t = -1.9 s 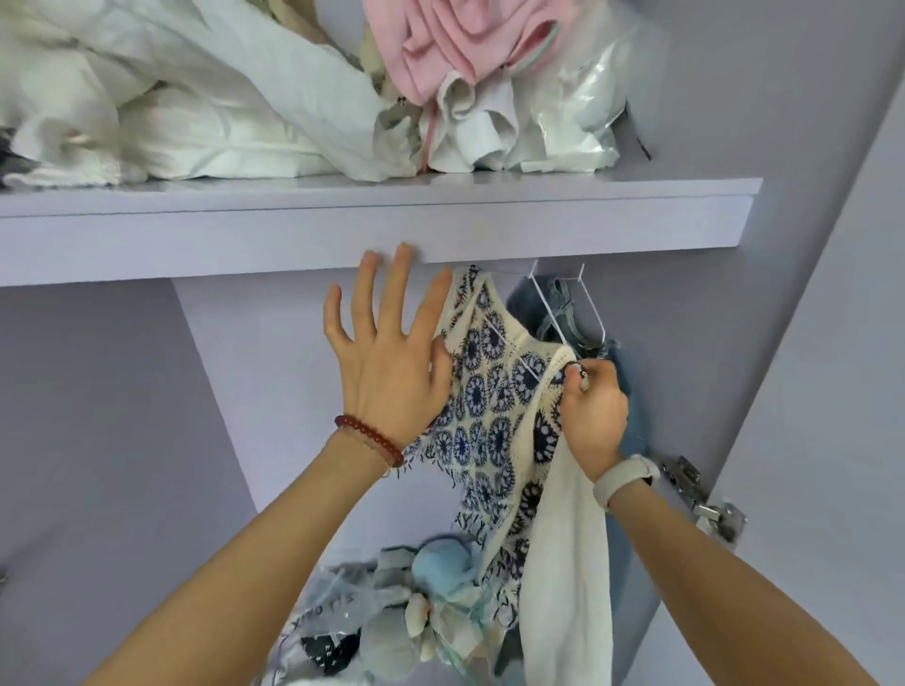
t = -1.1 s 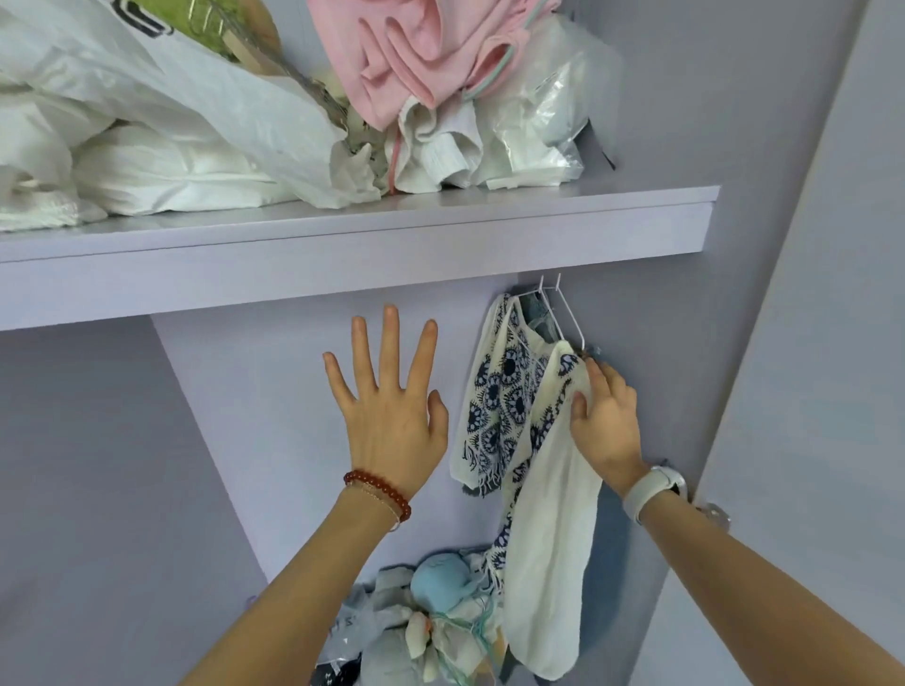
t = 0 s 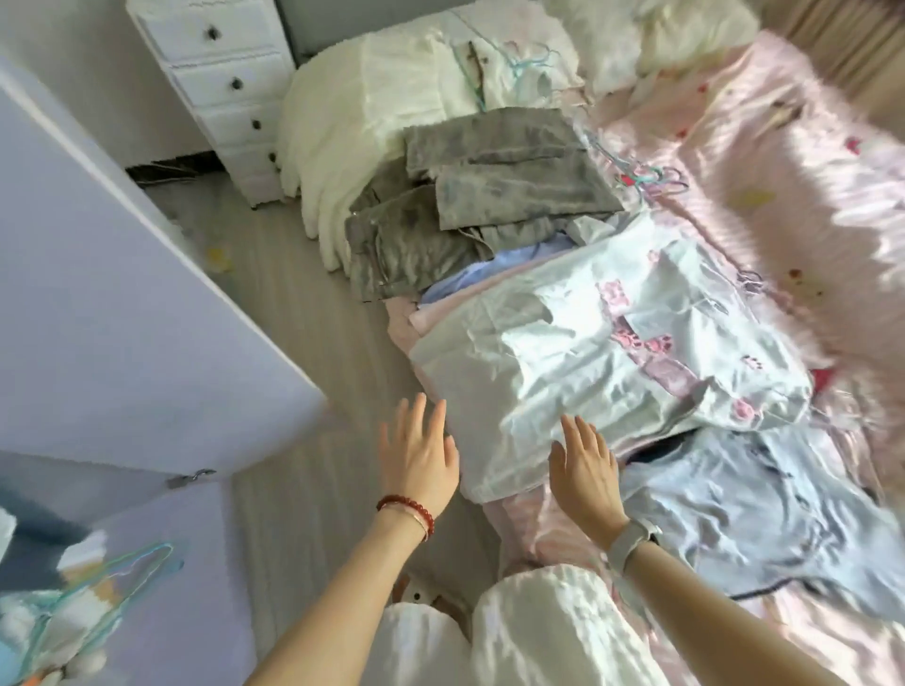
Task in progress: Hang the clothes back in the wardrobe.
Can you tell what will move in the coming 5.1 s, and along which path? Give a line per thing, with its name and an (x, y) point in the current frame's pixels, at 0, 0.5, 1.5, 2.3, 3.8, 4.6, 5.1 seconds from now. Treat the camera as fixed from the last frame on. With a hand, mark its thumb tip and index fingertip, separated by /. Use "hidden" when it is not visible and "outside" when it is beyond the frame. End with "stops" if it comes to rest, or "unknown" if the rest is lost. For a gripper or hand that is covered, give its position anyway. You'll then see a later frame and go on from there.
grey T-shirt with small black print: (764, 516) (764, 516) (731, 527) (729, 541) outside outside outside
left hand: (445, 434)/(438, 395) (718, 442)/(726, 413) (826, 464)/(848, 436) (849, 479)/(843, 495) unknown
right hand: (556, 442)/(565, 411) (853, 522)/(861, 520) outside/(891, 618) outside outside outside outside

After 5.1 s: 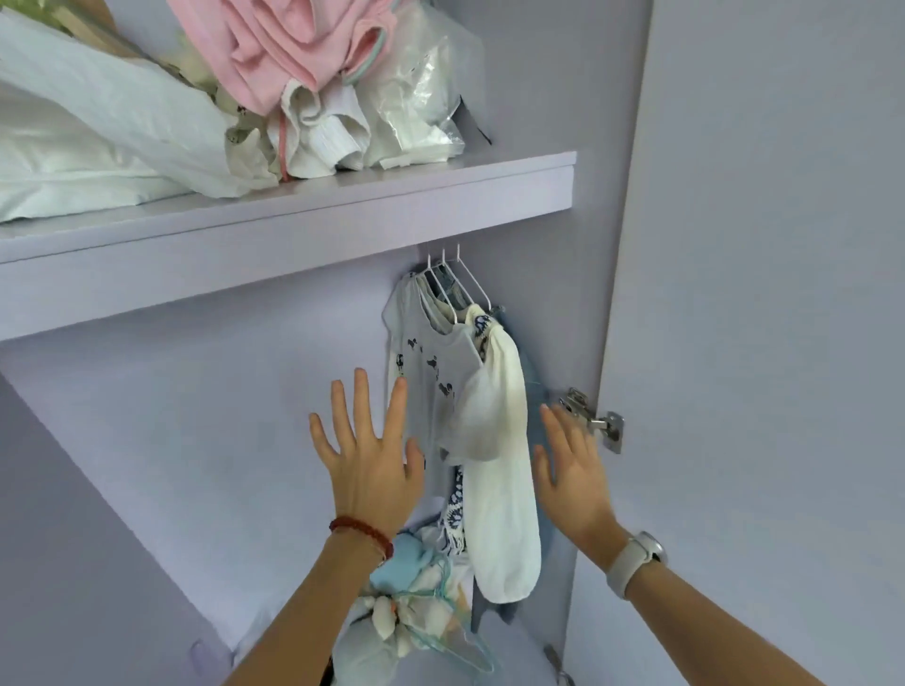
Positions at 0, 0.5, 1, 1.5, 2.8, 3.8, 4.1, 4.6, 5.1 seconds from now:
black collared top: hidden hidden hidden hidden hidden outside outside (374, 618) (429, 390)
left hand: (406, 437)/(396, 379) outside unknown
right hand: (540, 452)/(545, 413) outside unknown

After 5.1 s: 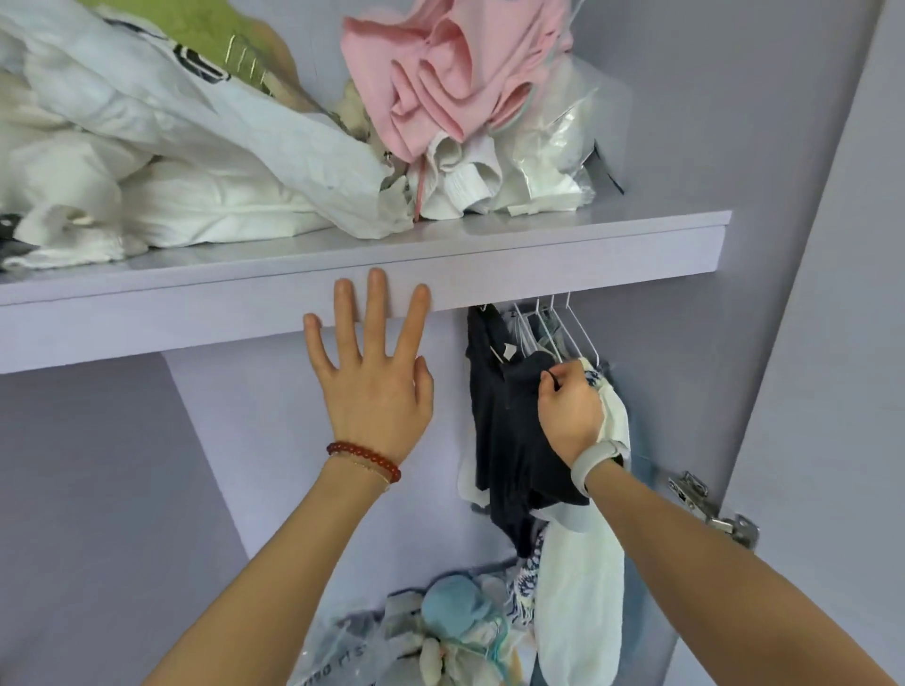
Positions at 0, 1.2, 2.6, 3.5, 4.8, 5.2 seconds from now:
black collared top: (516, 438) (544, 400) stops
white T-shirt with pink paw prints: hidden hidden hidden hidden outside (478, 528)
left hand: (408, 353)/(413, 284) outside unknown
right hand: (549, 374)/(551, 377) outside unknown

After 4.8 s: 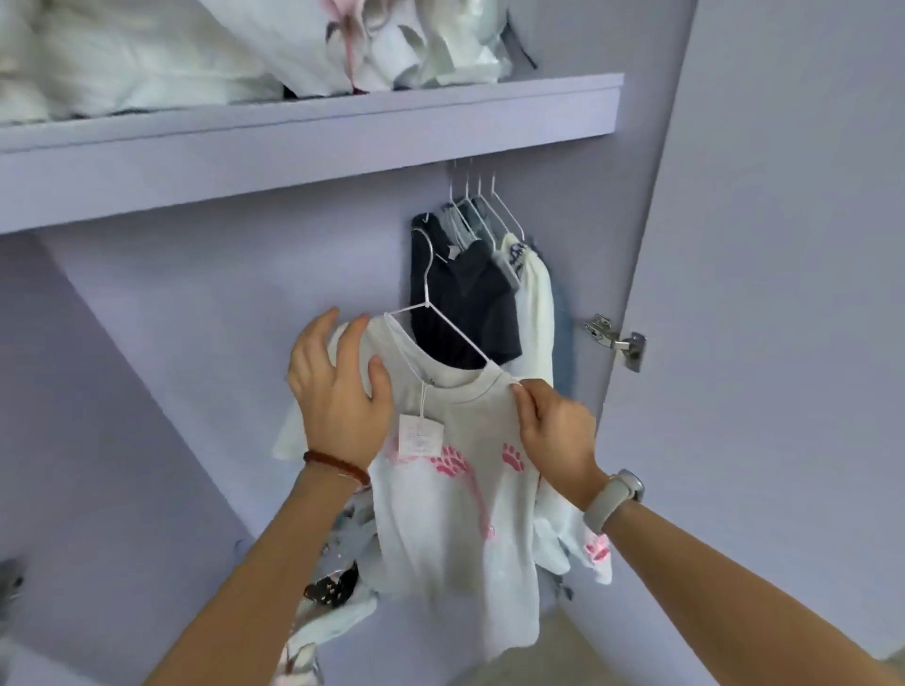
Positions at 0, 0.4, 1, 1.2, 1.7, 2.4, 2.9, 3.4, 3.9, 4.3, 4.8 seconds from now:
white T-shirt with pink paw prints: (452, 495) (439, 383) (471, 370) (508, 423) stops
left hand: (371, 358)/(364, 318) (353, 216)/(340, 140) (355, 222)/(334, 144) (405, 281)/(385, 219) (714, 595)/(723, 542) outside outside unknown
right hand: (520, 385)/(518, 395) (479, 244)/(480, 262) (474, 277)/(477, 256) (503, 309)/(512, 272) outside/(879, 666) unknown

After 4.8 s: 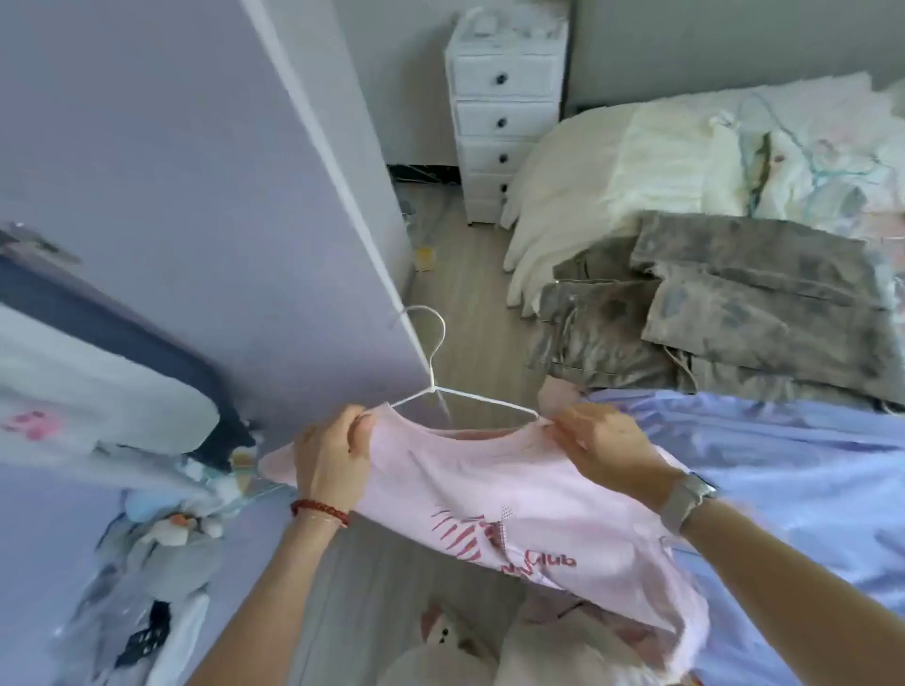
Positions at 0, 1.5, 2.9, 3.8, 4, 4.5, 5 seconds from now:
pink T-shirt with red lettering: (516, 516) outside (85, 486) stops
light blue button-up shirt: (806, 495) (806, 495) (806, 495) (806, 495) (665, 570) (655, 548) (658, 552)
right hand: (549, 421)/(553, 426) outside (437, 391)/(442, 361) outside outside outside outside

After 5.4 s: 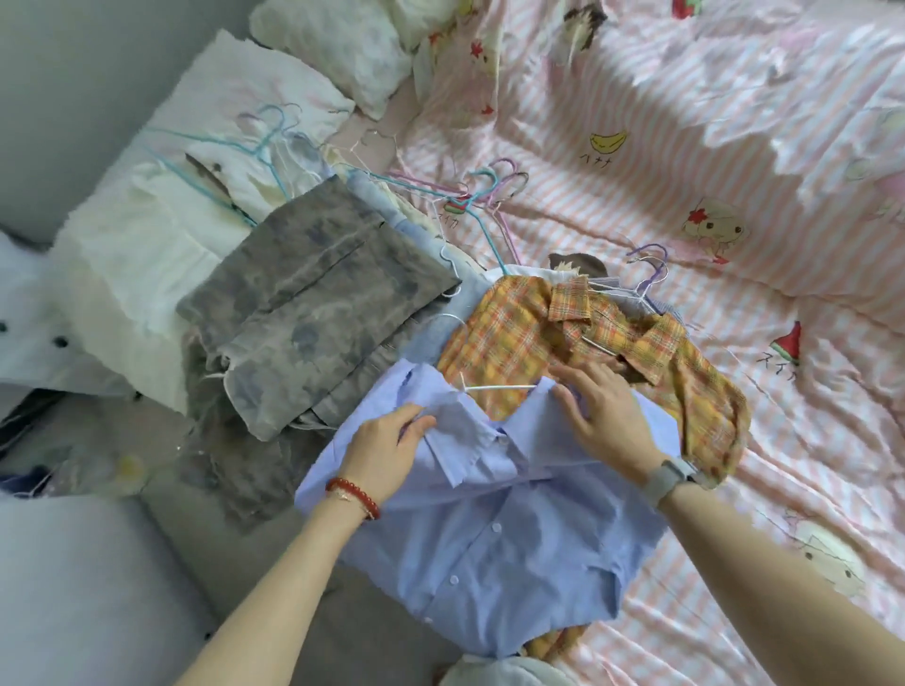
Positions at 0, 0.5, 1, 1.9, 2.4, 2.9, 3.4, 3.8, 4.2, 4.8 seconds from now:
light blue button-up shirt: (488, 516) outside outside hidden hidden hidden hidden hidden hidden hidden
yellow plaid shirt: (594, 361) (594, 361) (594, 361) (594, 361) (594, 361) (594, 361) (594, 361) (594, 361) (594, 361) (541, 481)
left hand: (426, 415)/(417, 440) outside outside unknown
right hand: (553, 384)/(552, 377) (211, 644)/(210, 627) outside unknown

